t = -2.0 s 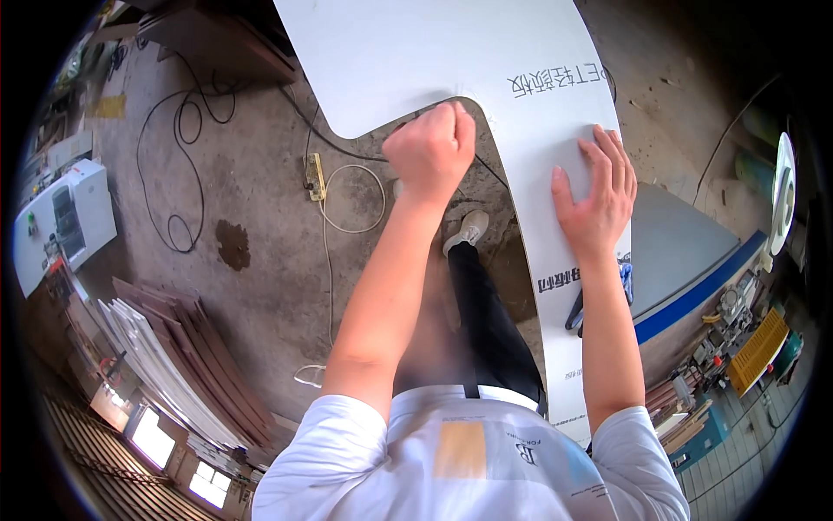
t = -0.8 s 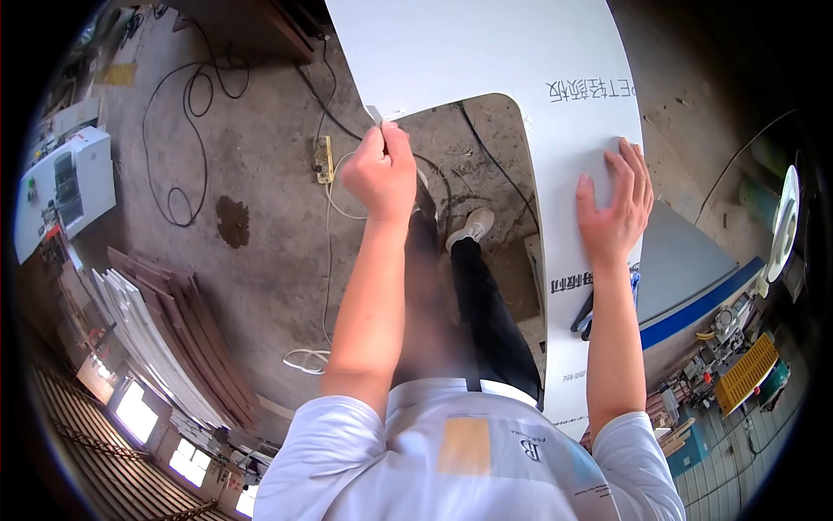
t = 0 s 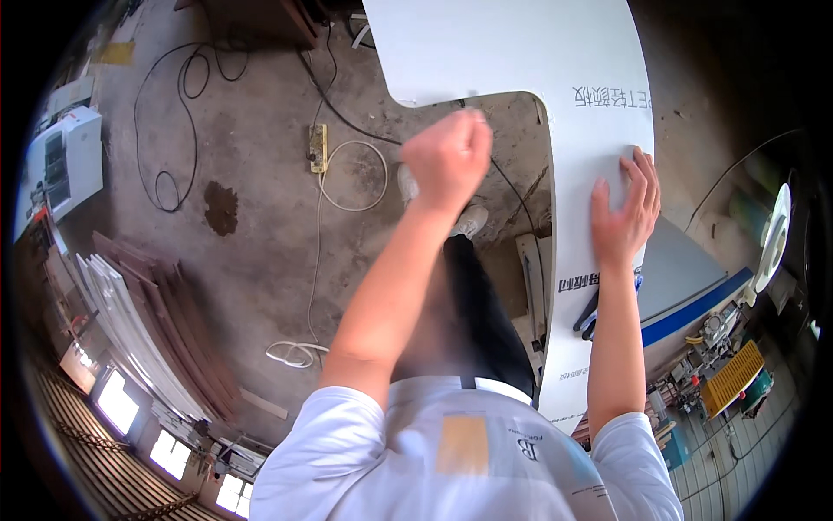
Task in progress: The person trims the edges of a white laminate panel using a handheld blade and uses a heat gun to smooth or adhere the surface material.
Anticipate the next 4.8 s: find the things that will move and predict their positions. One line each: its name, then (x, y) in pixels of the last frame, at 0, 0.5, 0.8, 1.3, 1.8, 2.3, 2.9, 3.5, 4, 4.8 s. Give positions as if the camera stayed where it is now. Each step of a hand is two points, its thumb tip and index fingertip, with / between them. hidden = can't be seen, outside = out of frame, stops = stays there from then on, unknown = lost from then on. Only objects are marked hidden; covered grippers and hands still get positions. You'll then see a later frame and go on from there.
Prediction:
utility knife with black handle: (465, 109) (356, 129) (439, 102) (413, 105) (368, 98) (425, 116) (413, 107) (360, 78) (368, 227) (356, 235)
left hand: (475, 114)/(471, 123) (379, 120)/(387, 129) (442, 116)/(437, 130) (415, 113)/(410, 126) (381, 101)/(377, 121) (415, 112)/(409, 122) (406, 106)/(386, 125) (373, 89)/(366, 109) (363, 209)/(376, 217) (350, 214)/(364, 217)

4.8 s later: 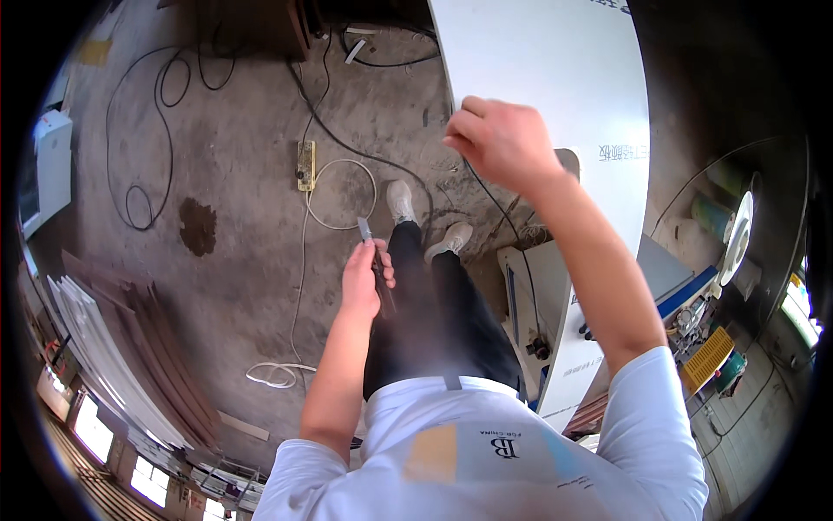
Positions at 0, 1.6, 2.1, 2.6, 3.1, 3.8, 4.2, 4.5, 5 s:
utility knife with black handle: (376, 260) (537, 170) (548, 158) (553, 148) (536, 153) (557, 292) (570, 182) (553, 330) (566, 236)
blue and black work glove: (584, 332) (606, 310) (603, 310) (602, 310) (601, 309) (601, 308) (601, 305) stops
left hand: (369, 241)/(382, 243) (540, 155)/(549, 146) (542, 153)/(553, 147) (548, 145)/(561, 142) (545, 159)/(549, 152) (552, 284)/(558, 282) (553, 185)/(567, 184) (548, 328)/(558, 325) (555, 237)/(564, 237)
right hand: (452, 149)/(465, 147) (583, 316)/(599, 300) (584, 316)/(600, 301) (586, 317)/(602, 301) (587, 316)/(603, 301) (588, 315)/(604, 300) (589, 313)/(605, 299) (588, 313)/(605, 299) (591, 307)/(605, 295)

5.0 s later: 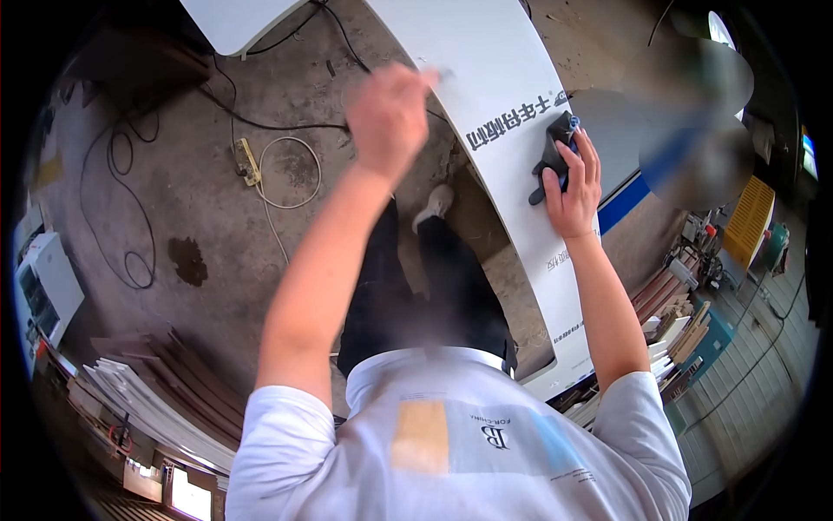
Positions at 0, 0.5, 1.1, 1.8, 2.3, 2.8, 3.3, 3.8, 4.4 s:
utility knife with black handle: (436, 78) (437, 147) (513, 232) (473, 179) (500, 247) (539, 327) (401, 267) (478, 211) (329, 225)
blue and black work glove: (556, 152) (630, 177) (656, 234) stops
left hand: (423, 86)/(433, 80) (440, 152)/(442, 144) (502, 236)/(515, 233) (470, 181)/(484, 176) (497, 243)/(504, 237) (530, 332)/(542, 328) (426, 264)/(422, 271) (502, 223)/(491, 220) (336, 236)/(317, 213)
right hand: (551, 167)/(559, 143) (634, 195)/(642, 186) (584, 244)/(596, 222) stops

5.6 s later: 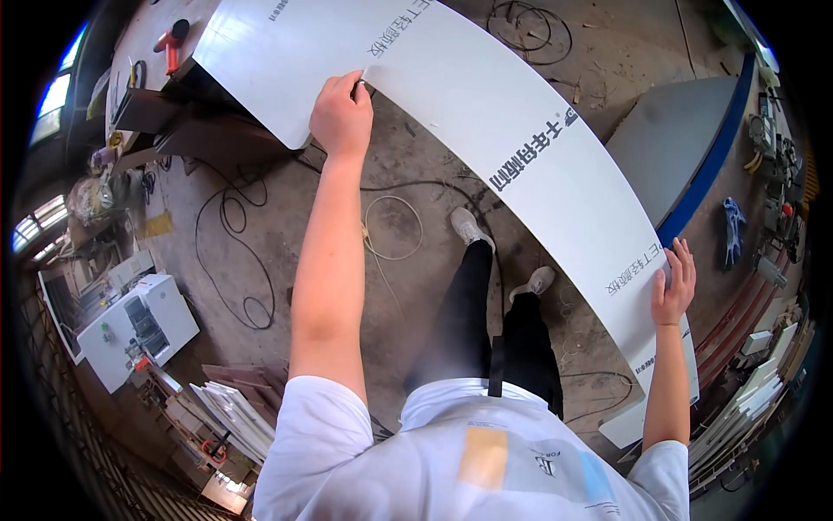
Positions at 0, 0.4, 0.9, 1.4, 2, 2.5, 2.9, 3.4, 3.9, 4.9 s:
utility knife with black handle: (358, 85) (429, 120) (393, 110) (567, 266) (568, 267) (530, 247) (615, 340) (550, 375) (611, 344) (489, 238)
left hand: (359, 85)/(362, 75) (418, 131)/(425, 121) (397, 109)/(403, 98) (554, 269)/(561, 264) (559, 276)/(571, 268) (537, 248)/(541, 238) (609, 349)/(616, 344) (556, 358)/(550, 354) (623, 347)/(611, 349) (539, 215)/(531, 235)

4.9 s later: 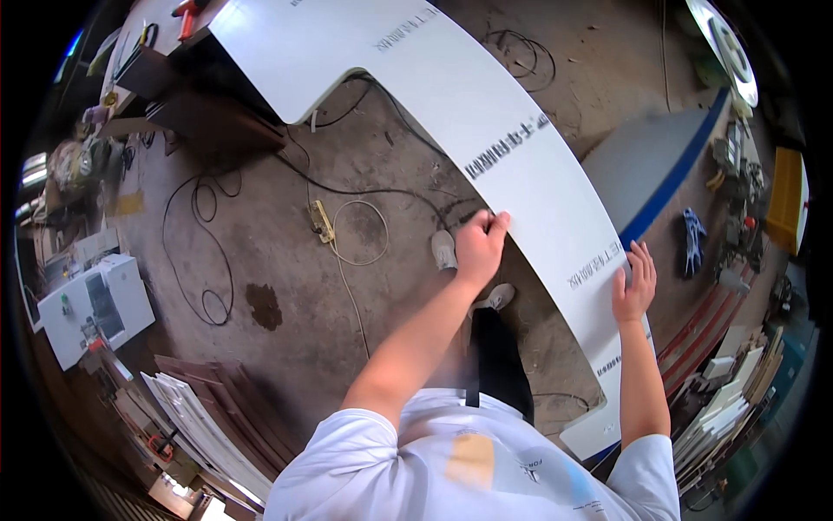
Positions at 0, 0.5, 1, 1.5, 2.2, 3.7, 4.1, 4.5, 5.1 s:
utility knife with black handle: (456, 232) (359, 84) (330, 198) (435, 305) (521, 332) (554, 310) (605, 376) (560, 327) (606, 389)
left hand: (505, 214)/(497, 232) (367, 61)/(376, 82) (303, 167)/(306, 169) (446, 286)/(447, 294) (532, 328)/(530, 315) (559, 307)/(568, 301) (595, 378)/(607, 376) (563, 327)/(568, 320) (598, 389)/(607, 389)
right hand: (622, 269)/(628, 255) (627, 271)/(632, 258) (624, 273)/(630, 260) (619, 265)/(626, 247) (634, 365)/(647, 349) (636, 360)/(651, 344) stops

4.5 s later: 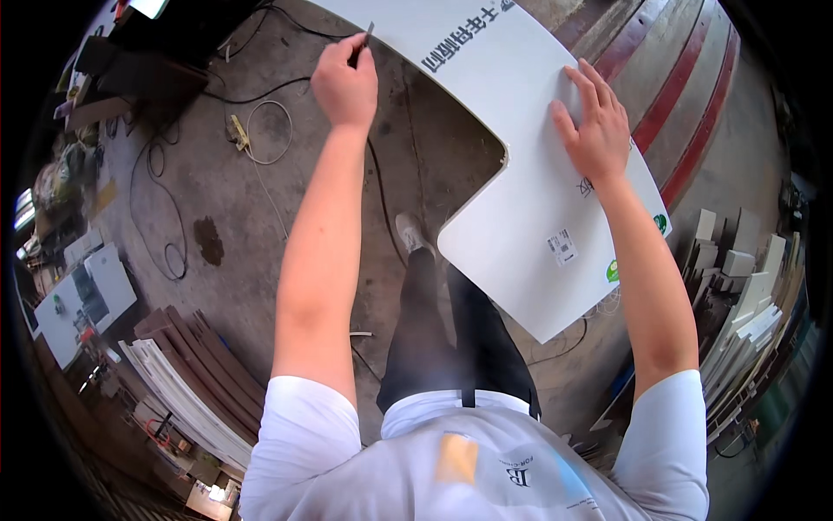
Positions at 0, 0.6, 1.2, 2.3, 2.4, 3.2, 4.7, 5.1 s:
utility knife with black handle: (361, 47) (519, 158) (459, 107) (425, 146) (426, 145) (402, 161) (443, 217) (460, 232)
left hand: (368, 48)/(368, 35) (503, 161)/(519, 154) (457, 107)/(462, 96) (493, 168)/(514, 165) (488, 174)/(510, 172) (450, 200)/(473, 207) (436, 218)/(450, 209) (447, 243)/(459, 234)
right hand: (558, 103)/(570, 69) (558, 103)/(571, 70) (558, 105)/(569, 69) (564, 108)/(581, 72) (564, 108)/(581, 72) (568, 113)/(584, 75) (569, 92)/(580, 57) (563, 73)/(578, 41)

